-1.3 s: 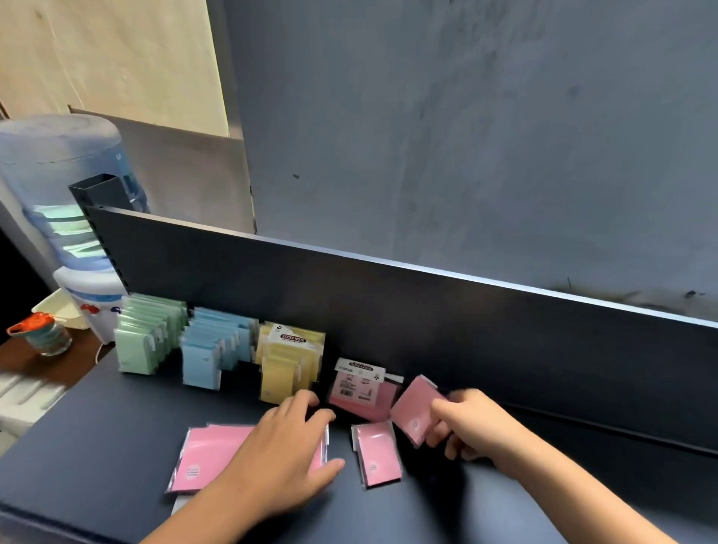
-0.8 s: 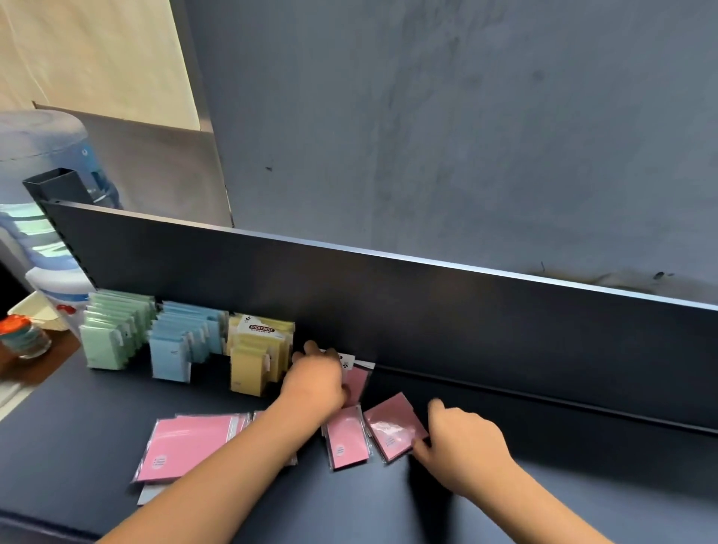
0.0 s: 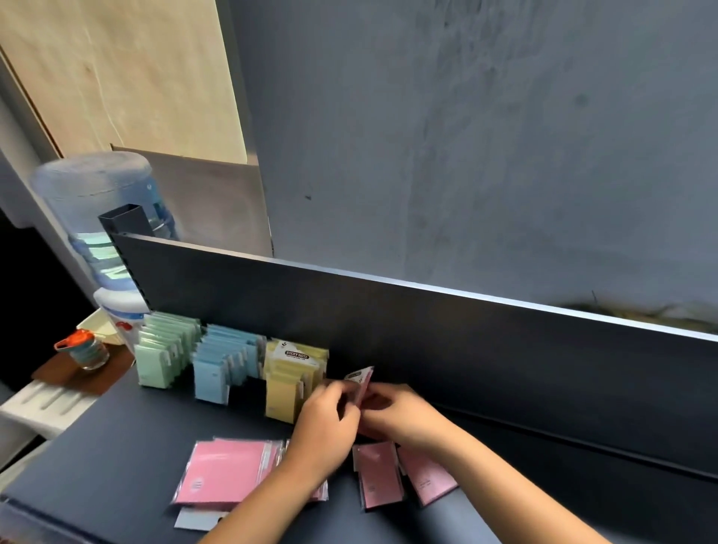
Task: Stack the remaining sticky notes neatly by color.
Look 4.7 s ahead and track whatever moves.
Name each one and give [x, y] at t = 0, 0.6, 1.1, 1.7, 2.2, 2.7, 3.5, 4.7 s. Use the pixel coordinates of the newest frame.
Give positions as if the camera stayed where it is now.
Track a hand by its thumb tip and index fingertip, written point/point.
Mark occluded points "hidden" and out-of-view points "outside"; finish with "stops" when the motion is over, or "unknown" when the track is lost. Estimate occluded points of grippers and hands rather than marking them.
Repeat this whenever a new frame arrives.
square pink sticky note pack: [427, 473] [427, 473] [423, 474] [405, 444] [386, 421] [401, 441] [414, 455] [414, 455]
pink sticky note pack with barcode: [359, 385] [408, 443] hidden hidden hidden hidden hidden hidden
large pink sticky note pack: hidden [389, 409] [391, 410] [299, 443] [225, 460] hidden hidden hidden
stack of large pink sticky note packs: [227, 471] [227, 471] [227, 471] [227, 471] [229, 476] [243, 477] [231, 469] [356, 383]
left hand: [346, 406]/[359, 391] [382, 435]/[369, 390] [382, 429]/[375, 415] [269, 456]/[291, 442] [219, 517]/[209, 469] [214, 513]/[236, 452] [220, 516]/[240, 437] [297, 450]/[303, 426]
right hand: [354, 417]/[347, 405] [434, 466]/[438, 455] [441, 507]/[439, 470] [418, 467]/[417, 432] [398, 447]/[397, 412] [402, 471]/[415, 430] [356, 388]/[358, 396] [383, 387]/[391, 379]

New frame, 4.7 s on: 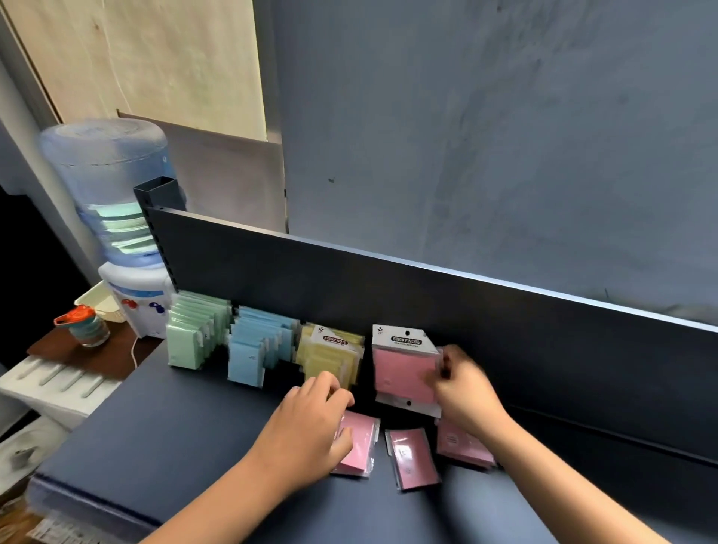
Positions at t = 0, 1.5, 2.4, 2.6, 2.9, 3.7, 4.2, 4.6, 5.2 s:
square pink sticky note pack: [463, 443] [458, 409] [386, 370] stops
stack of large pink sticky note packs: [405, 370] [397, 355] stops
stack of small pink sticky note packs: [356, 443] [360, 455] [372, 445] [373, 438] [386, 416] [385, 397] [378, 377] stops
small glossy pink sticky note pack: [412, 458] [412, 458] [415, 457] [415, 459] [418, 457] [390, 415] [379, 405] [385, 398] [387, 395]
small blue sticky note pack: [246, 363] [246, 363] [246, 363] [246, 363] [246, 363] [246, 363] [246, 363] [217, 383] [232, 376]
left hand: [348, 435]/[350, 410] [356, 461]/[362, 430] [369, 431]/[382, 408] [368, 425]/[382, 403] [370, 411]/[388, 388] [361, 404]/[373, 362] [352, 424]/[362, 406] [270, 406]/[257, 402] [256, 395]/[221, 362]
right hand: [423, 374]/[432, 367] [460, 413]/[462, 402] [428, 455]/[413, 424] [424, 494]/[415, 436] [421, 491]/[415, 422] [400, 409]/[397, 394] [396, 418]/[402, 401] [396, 442]/[388, 432] [392, 464]/[388, 443]

